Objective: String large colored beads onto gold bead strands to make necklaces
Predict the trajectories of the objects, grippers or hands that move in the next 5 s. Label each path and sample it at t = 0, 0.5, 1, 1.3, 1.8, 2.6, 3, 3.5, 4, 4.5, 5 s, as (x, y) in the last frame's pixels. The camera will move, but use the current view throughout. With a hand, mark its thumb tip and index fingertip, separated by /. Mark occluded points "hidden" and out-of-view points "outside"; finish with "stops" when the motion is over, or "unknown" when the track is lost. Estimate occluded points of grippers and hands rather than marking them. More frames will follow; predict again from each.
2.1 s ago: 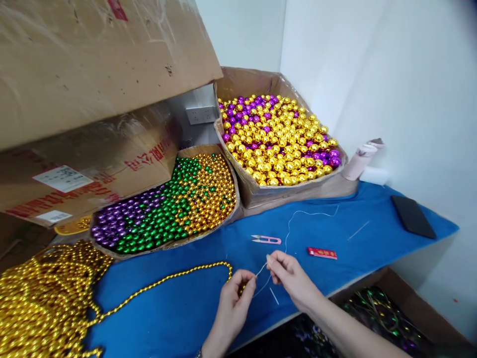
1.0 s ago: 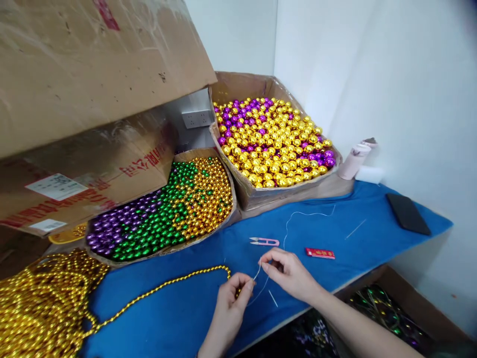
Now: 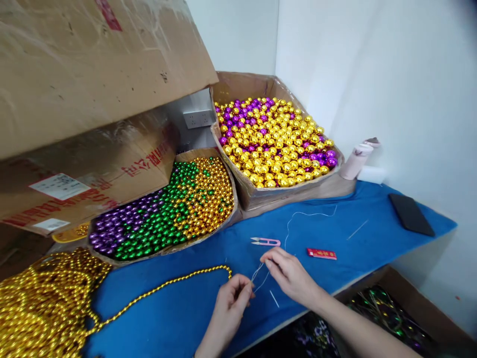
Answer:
left hand: (253, 283)/(253, 294) (256, 287)/(258, 296) (254, 286)/(256, 296) (254, 286)/(256, 295) (254, 285)/(254, 294) (254, 280)/(255, 286) (254, 279)/(257, 285) (251, 277)/(253, 284) (254, 283)/(255, 295) (255, 284)/(256, 296) (254, 280)/(255, 288)
right hand: (268, 261)/(261, 262) (262, 260)/(250, 267) (264, 271)/(265, 276) (263, 271)/(263, 272) (266, 270)/(270, 281) (262, 283)/(254, 281) (260, 284)/(252, 279) (259, 281)/(253, 283) (260, 280)/(256, 285) (258, 279)/(255, 287) (261, 287)/(251, 284)

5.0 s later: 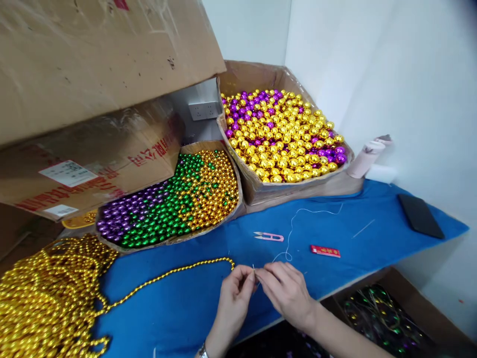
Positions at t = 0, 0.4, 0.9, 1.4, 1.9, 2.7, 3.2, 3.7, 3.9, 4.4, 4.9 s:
long gold bead strand: (171, 271) (172, 271) (173, 270) (172, 270) (172, 272) (167, 277) (165, 280) (165, 280) (169, 278) (190, 308) (185, 342)
left hand: (257, 273)/(258, 280) (255, 274)/(260, 271) (255, 277)/(262, 270) (257, 267)/(260, 275) (261, 272)/(266, 277) (249, 265)/(254, 258) (249, 270)/(252, 269) (250, 273)/(252, 267) (252, 290)/(254, 284) (170, 322)/(174, 321) outside
right hand: (264, 280)/(254, 276) (262, 274)/(256, 274) (264, 273)/(257, 274) (263, 267)/(262, 271) (268, 251)/(267, 258) (267, 240)/(259, 237) (261, 264)/(254, 261) (267, 269)/(268, 274) (270, 266)/(273, 271) (286, 275)/(293, 287) (280, 288)/(287, 298)

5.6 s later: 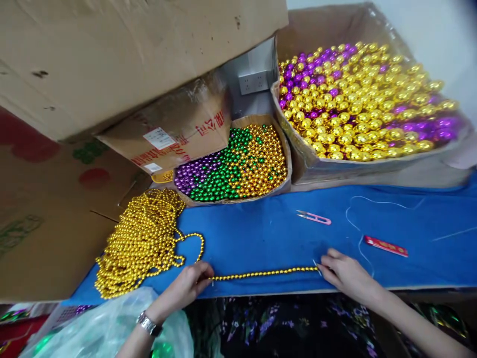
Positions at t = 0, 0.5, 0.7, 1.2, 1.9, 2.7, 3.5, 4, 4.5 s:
long gold bead strand: (231, 277) (232, 278) (234, 276) (233, 273) (247, 231) (199, 240) (202, 240) (204, 240) (197, 241)
short gold bead strand: hidden hidden hidden hidden hidden (331, 217) (388, 209) stops
pink thread snips: (315, 217) (315, 217) (315, 217) (315, 217) (315, 217) (315, 217) (315, 217) (315, 207) (317, 220)
left hand: (211, 277)/(213, 280) (210, 278)/(214, 281) (210, 278)/(213, 280) (213, 271)/(213, 278) (238, 233)/(240, 238) (251, 231)/(247, 238) unknown
right hand: (321, 264)/(327, 275) (321, 263)/(329, 275) (321, 262)/(329, 275) (321, 260)/(326, 269) (333, 210)/(333, 205) (280, 235)/(282, 235) (393, 234)/(390, 227) (315, 212)/(314, 205) (312, 226)/(307, 219)

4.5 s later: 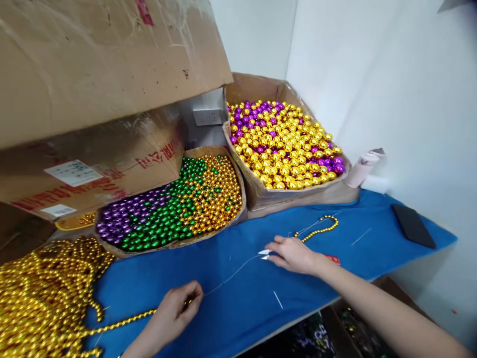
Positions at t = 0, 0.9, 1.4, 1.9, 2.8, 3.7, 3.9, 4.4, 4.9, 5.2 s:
long gold bead strand: (127, 321) (158, 287) (193, 261) stops
short gold bead strand: (323, 230) (328, 226) (328, 235) (326, 238) (327, 236) (327, 236) (329, 236) (332, 237) (311, 247) (305, 247)
pink thread snips: (271, 255) (290, 246) (323, 335) (373, 306) (335, 280) (329, 280) (331, 299) (432, 310) (371, 261) (371, 261)
left hand: (202, 295)/(198, 308) (195, 263)/(196, 266) (291, 270)/(301, 267) (311, 268)/(307, 276) (306, 256)/(302, 265) (304, 255)/(300, 263) (300, 247)/(297, 255) (286, 227)/(282, 230) (269, 234)/(259, 237) (278, 245)/(274, 253)
right hand: (270, 258)/(266, 251) (288, 247)/(288, 241) (304, 332)/(295, 337) (358, 315)/(344, 300) (322, 290)/(323, 277) (316, 285)/(319, 277) (324, 304)/(325, 298) (418, 307)/(419, 307) (361, 242)/(358, 237) (362, 236)/(359, 239)

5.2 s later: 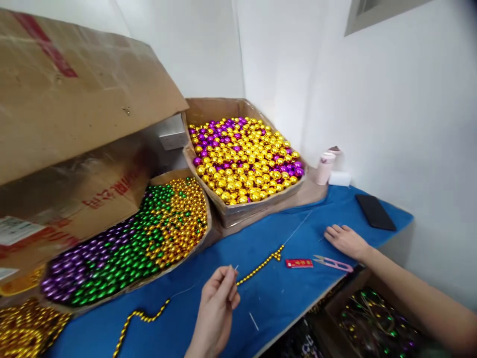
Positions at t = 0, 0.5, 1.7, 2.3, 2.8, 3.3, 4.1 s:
long beading needle: (325, 236) (260, 280) (258, 286) (257, 286) (257, 286) (256, 287) (251, 282)
left hand: (236, 269)/(235, 278) (243, 277)/(245, 285) (242, 278)/(244, 287) (243, 279)/(245, 287) (242, 280)/(245, 287) (243, 279)/(245, 288) (235, 265)/(236, 275)
right hand: (331, 236)/(329, 239) (273, 292)/(267, 296) (270, 297)/(264, 302) (270, 296)/(264, 303) (270, 296)/(264, 302) (269, 298)/(265, 305) (259, 283)/(248, 276)

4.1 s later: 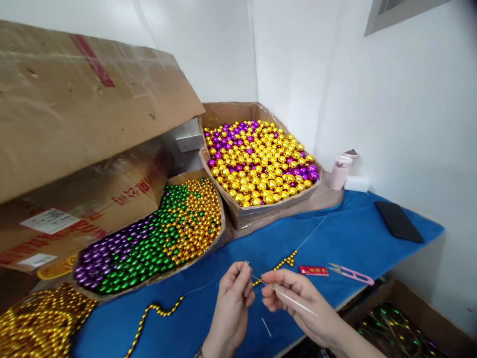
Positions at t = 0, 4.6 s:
short gold bead strand: (279, 266) (299, 229)
right hand: (273, 284)/(262, 277) (347, 187)/(349, 184)

